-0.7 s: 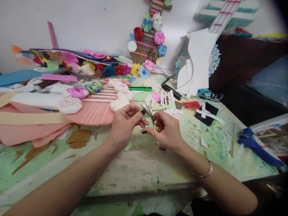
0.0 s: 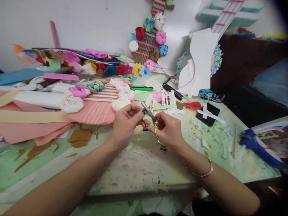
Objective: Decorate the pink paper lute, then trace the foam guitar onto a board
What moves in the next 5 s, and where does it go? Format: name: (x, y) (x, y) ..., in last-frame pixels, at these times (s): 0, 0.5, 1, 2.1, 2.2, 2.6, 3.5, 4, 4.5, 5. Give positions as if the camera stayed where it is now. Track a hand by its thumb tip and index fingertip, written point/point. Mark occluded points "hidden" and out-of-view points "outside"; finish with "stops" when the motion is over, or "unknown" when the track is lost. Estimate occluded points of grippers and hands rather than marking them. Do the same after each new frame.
small green paper leaf: (146, 114) (145, 113) (144, 113) (140, 114) (140, 115) (140, 115) (139, 117) (145, 118) (141, 112) (143, 114)
left hand: (148, 112)/(141, 111) (146, 111)/(140, 111) (145, 112)/(140, 111) (141, 114)/(138, 112) (141, 115)/(138, 112) (141, 115)/(138, 112) (141, 115)/(138, 113) (145, 120)/(147, 117) (142, 115)/(142, 112) (144, 120)/(146, 119)
right hand: (144, 126)/(155, 124) (143, 128)/(155, 125) (145, 129)/(158, 126) (146, 130)/(162, 130) (145, 131)/(162, 130) (145, 132)/(162, 130) (146, 130)/(160, 127) (147, 128)/(157, 122) (145, 130)/(155, 124) (144, 131)/(155, 124)

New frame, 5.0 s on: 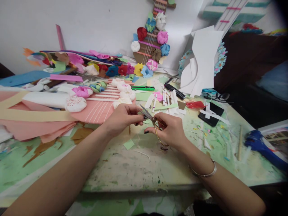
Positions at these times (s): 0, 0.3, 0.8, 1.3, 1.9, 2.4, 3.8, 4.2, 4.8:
gold-handled scissors: (153, 120) (154, 120) (154, 121) (153, 122) (151, 125) (151, 126) (148, 128) stops
small green paper leaf: (143, 114) (142, 115) (143, 115) (141, 117) (137, 120) (136, 121) hidden hidden hidden
left hand: (145, 119)/(146, 118) (145, 119)/(147, 118) (144, 119)/(145, 118) (140, 122)/(143, 120) (135, 125)/(139, 125) (134, 126)/(137, 126) (135, 131)/(137, 132) stops
right hand: (144, 131)/(155, 123) (145, 130)/(156, 125) (145, 131)/(158, 127) (144, 133)/(161, 130) (144, 134)/(161, 132) (145, 139)/(157, 131) (143, 139)/(154, 132) stops

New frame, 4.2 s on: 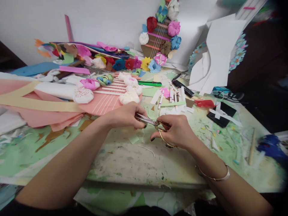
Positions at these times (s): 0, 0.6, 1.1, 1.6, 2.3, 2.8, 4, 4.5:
gold-handled scissors: (156, 124) (157, 124) (168, 112) (178, 107) (206, 112) stops
pink paper lute with flowers: (110, 95) (110, 95) (110, 95) (110, 95) (110, 95) (110, 95) (110, 85) (120, 77)
small green paper leaf: hidden hidden (145, 114) (147, 108) (155, 114) (160, 118) (172, 105) (190, 86)
left hand: (141, 126)/(143, 127) (141, 126)/(142, 128) (145, 119)/(147, 120) (149, 106)/(150, 108) (150, 117)/(152, 116) (161, 118)/(155, 117) (107, 110)/(108, 102) (109, 114)/(111, 103)
right hand: (149, 134)/(160, 129) (149, 134)/(161, 130) (158, 117)/(167, 117) (182, 111)/(181, 107) (166, 115)/(162, 111) (164, 118)/(156, 117) (172, 108)/(170, 107) (192, 88)/(184, 88)

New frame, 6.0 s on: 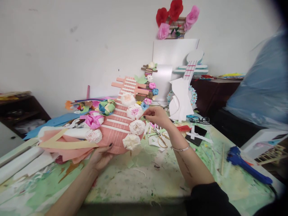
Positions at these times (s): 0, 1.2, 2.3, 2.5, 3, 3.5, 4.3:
right hand: (147, 117)/(144, 117) (148, 116)/(148, 113) (145, 118)/(145, 118) (145, 118)/(144, 117) (145, 116)/(144, 115) (144, 116)/(144, 115) (143, 118)/(142, 116)

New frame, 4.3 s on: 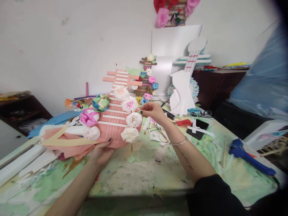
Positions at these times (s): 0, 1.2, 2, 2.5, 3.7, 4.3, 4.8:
pink paper lute with flowers: (113, 115) (112, 113) (106, 110) (107, 109) (115, 115) stops
small green paper leaf: (140, 112) (148, 126) hidden hidden hidden hidden hidden
small green paper leaf: hidden (147, 150) (147, 150) (143, 147) (142, 113) (141, 112) (140, 110)
left hand: (112, 140)/(112, 132) (111, 139)/(111, 130) (108, 136)/(107, 128) (108, 137)/(108, 128) (111, 141)/(111, 130) stops
right hand: (142, 113)/(141, 111) (151, 127)/(148, 126) (153, 141)/(150, 139) (147, 146)/(145, 145) (143, 114)/(145, 112) (142, 114)/(141, 112) (142, 113)/(141, 108)

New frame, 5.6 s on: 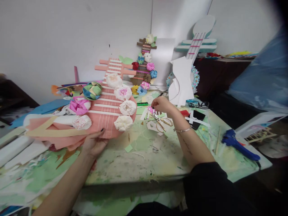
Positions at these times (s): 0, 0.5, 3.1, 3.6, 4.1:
pink paper lute with flowers: (107, 103) (102, 120) (102, 135) stops
small green paper leaf: (152, 108) hidden hidden hidden (162, 126)
left hand: (104, 131)/(103, 120) (93, 151)/(92, 141) (84, 173)/(81, 154) stops
right hand: (155, 107)/(152, 107) (144, 116)/(146, 114) (168, 134)/(168, 133) (169, 130)/(167, 128) (164, 125)/(162, 121)

